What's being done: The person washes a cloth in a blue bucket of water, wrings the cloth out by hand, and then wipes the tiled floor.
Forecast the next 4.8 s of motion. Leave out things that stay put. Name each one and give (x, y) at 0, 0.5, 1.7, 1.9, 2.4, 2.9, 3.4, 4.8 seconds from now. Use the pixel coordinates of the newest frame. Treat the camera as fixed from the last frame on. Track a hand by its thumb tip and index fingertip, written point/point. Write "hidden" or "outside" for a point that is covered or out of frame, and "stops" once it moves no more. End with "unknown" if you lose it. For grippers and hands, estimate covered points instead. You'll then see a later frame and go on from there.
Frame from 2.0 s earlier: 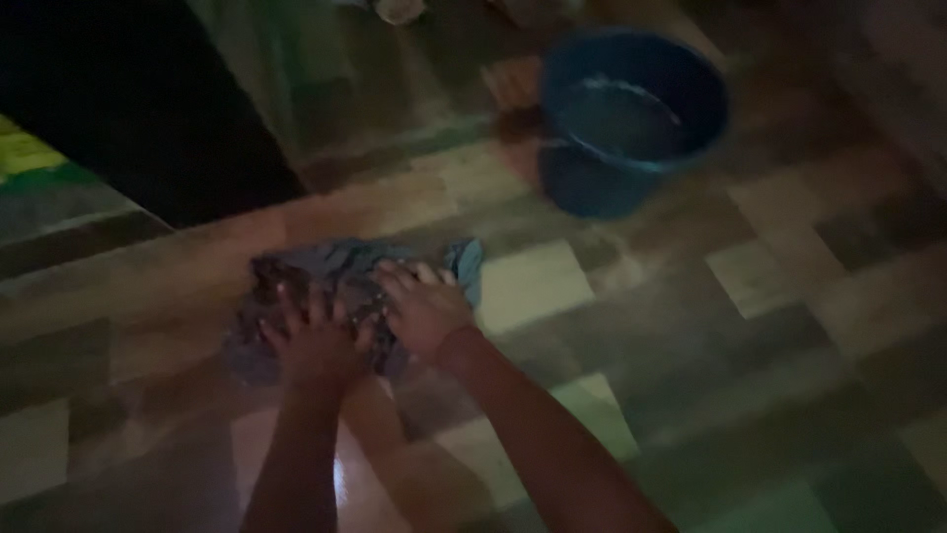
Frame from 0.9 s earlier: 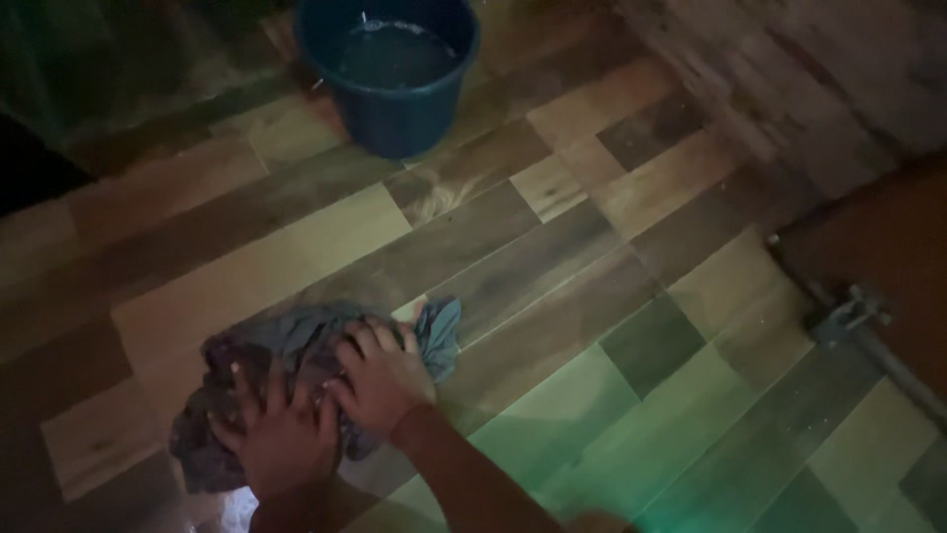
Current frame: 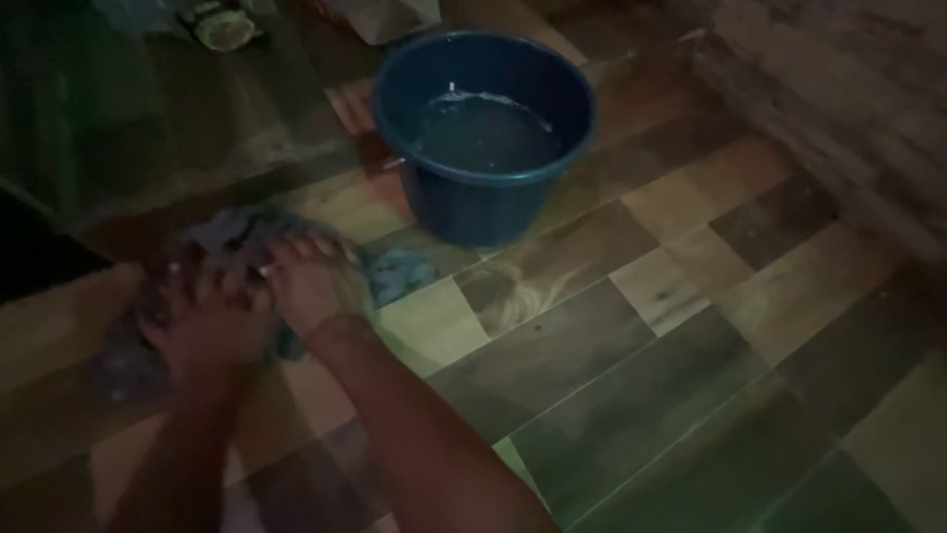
grey-blue cloth: (244, 296) (246, 280) outside outside (396, 494) (367, 401) (360, 371) (320, 405)
left hand: (268, 292)/(236, 258) (275, 276)/(240, 245) outside/(401, 519) outside/(396, 514) (422, 489)/(377, 429) (384, 394)/(349, 363) (372, 360)/(339, 338) (478, 167)/(516, 48)
right hand: (267, 271)/(271, 244) (277, 265)/(280, 227) outside/(445, 498) outside/(440, 508) (427, 498)/(423, 433) (398, 376)/(397, 330) (372, 347)/(379, 306) (534, 200)/(518, 80)

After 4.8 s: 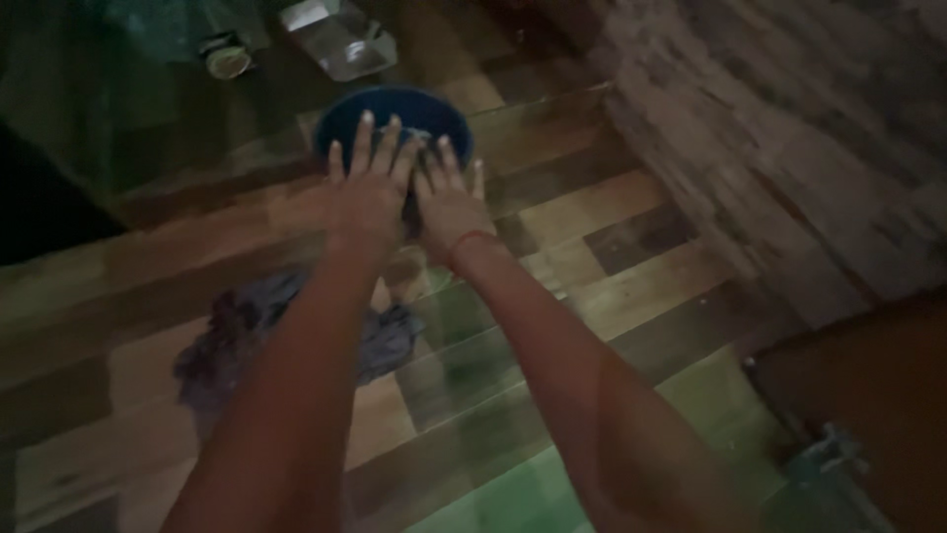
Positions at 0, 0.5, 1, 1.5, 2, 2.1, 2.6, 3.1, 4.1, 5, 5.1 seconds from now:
blue plastic bucket: (394, 152) (408, 155) (496, 223) (561, 296) (553, 306) (551, 308) (552, 308) (554, 312) (569, 324) (552, 310) (546, 312)
left hand: (395, 197)/(414, 126) (391, 217)/(405, 188) (455, 277)/(457, 254) (511, 386)/(502, 368) (519, 387)/(513, 384) (525, 379)/(517, 380) (517, 388)/(508, 385) (529, 383)/(519, 380) (576, 364)/(553, 244) (485, 324)/(453, 257) (484, 325)/(453, 260)
right hand: (427, 220)/(415, 147) (432, 201)/(431, 187) (475, 287)/(488, 277) (535, 384)/(558, 365) (587, 408)/(577, 390) (583, 414)/(576, 392) (576, 406)/(570, 381) (569, 417)/(570, 385) (582, 313)/(582, 290) (614, 316)/(621, 250) (609, 317)/(617, 252)

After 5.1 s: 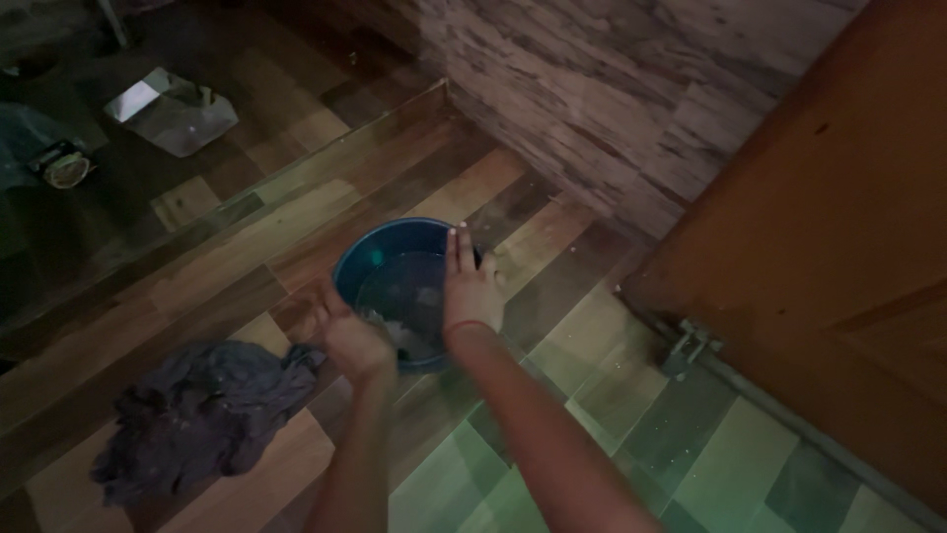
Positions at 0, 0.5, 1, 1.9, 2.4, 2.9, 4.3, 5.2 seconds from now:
grey-blue cloth: (203, 415) (203, 415) (203, 415) (203, 415) (203, 415) (203, 415) (203, 415) (206, 452)
blue plastic bucket: (408, 295) (424, 306) (518, 320) (592, 339) (606, 341) (604, 353) (641, 384) (641, 384)
left hand: (369, 322)/(322, 277) (377, 333)/(334, 283) (480, 336)/(447, 294) (575, 355)/(547, 318) (608, 370)/(569, 333) (603, 379)/(561, 343) (330, 411)/(273, 374) (174, 474)/(154, 433)
right hand: (466, 282)/(456, 229) (474, 304)/(474, 249) (580, 308)/(579, 260) (667, 333)/(665, 286) (676, 333)/(671, 288) (671, 340)/(665, 295) (426, 359)/(417, 307) (188, 457)/(170, 410)

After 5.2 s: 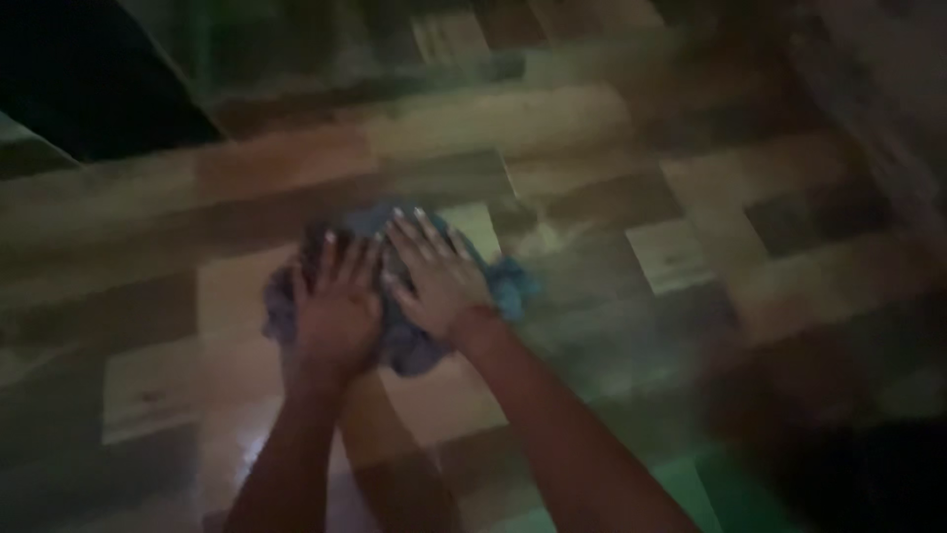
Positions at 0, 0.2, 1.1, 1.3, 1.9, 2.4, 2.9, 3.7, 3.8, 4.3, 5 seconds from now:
grey-blue cloth: (388, 289) (395, 281) (725, 187) (742, 154) (811, 45) outside outside (895, 16) (905, 34) (934, 49) outside
left hand: (369, 294)/(369, 244) (371, 291)/(372, 241) (626, 251)/(639, 212) (631, 229)/(648, 192) (658, 149)/(685, 118) (683, 99)/(710, 65) (702, 82)/(726, 55) (753, 93)/(762, 63) (756, 117)/(759, 95) (748, 145)/(772, 114) (757, 130)/(779, 100)
right hand: (392, 285)/(393, 230) (382, 287)/(393, 228) (652, 234)/(682, 198) (662, 214)/(693, 182) (695, 129)/(729, 114) (719, 71)/(749, 57) (731, 62)/(750, 54) (758, 83)/(781, 72) (758, 116)/(787, 99) (766, 143)/(801, 121) (781, 121)/(807, 106)

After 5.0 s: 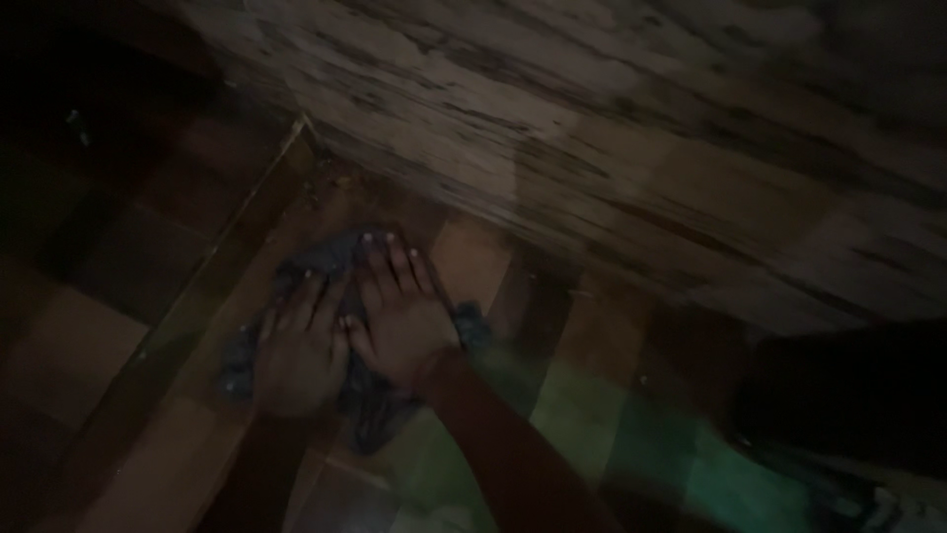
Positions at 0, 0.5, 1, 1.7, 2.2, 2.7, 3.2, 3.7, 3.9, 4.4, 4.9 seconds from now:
grey-blue cloth: (349, 333) (351, 327) (359, 310) (386, 447) (443, 527) (457, 520) (439, 423) (430, 343) (432, 332) outside outside
left hand: (341, 326)/(336, 277) (341, 314)/(339, 272) (348, 297)/(346, 254) (386, 439)/(384, 384) outside/(471, 481) (486, 521)/(481, 470) (442, 417)/(451, 374) (434, 326)/(434, 283) (446, 334)/(432, 292) outside outside
right hand: (349, 318)/(366, 266) (353, 310)/(372, 263) (358, 292)/(376, 241) (401, 457)/(420, 395) (489, 527)/(534, 471) (487, 502)/(517, 461) (456, 418)/(486, 376) (444, 325)/(469, 279) (448, 319)/(470, 277) outside outside

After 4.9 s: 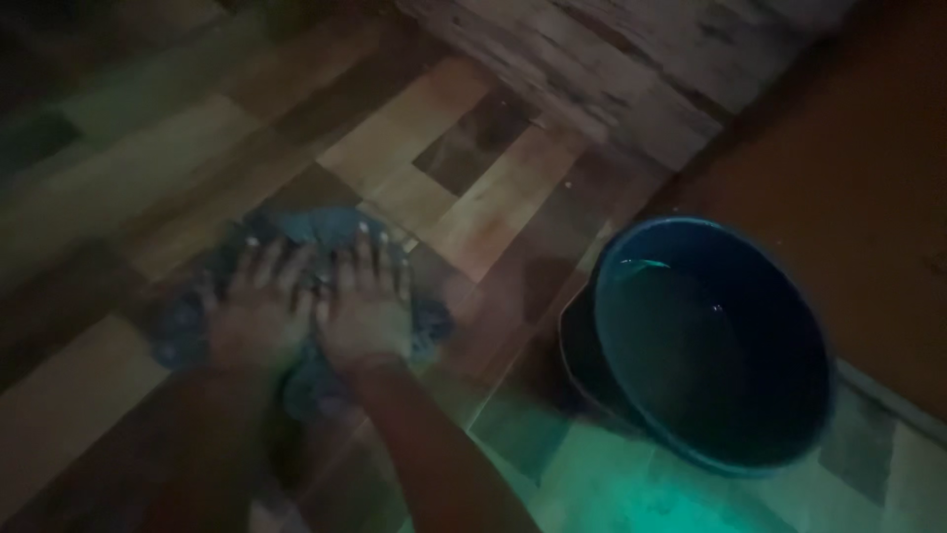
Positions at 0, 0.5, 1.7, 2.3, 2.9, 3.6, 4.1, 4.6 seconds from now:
grey-blue cloth: (308, 303) (327, 272) (395, 259) (431, 123) (431, 74) (429, 67) (423, 56) (406, 62)
left hand: (305, 283)/(300, 237) (331, 269)/(327, 226) (399, 249)/(400, 203) (434, 115)/(442, 77) (430, 65)/(438, 30) (429, 57)/(434, 22) (423, 44)/(423, 14) (407, 54)/(405, 21)
right hand: (320, 296)/(342, 245) (342, 264)/(363, 223) (420, 239)/(447, 204) (448, 111)/(483, 84) (442, 61)/(475, 33) (437, 54)/(470, 27) (428, 47)/(460, 21) (421, 59)/(436, 30)

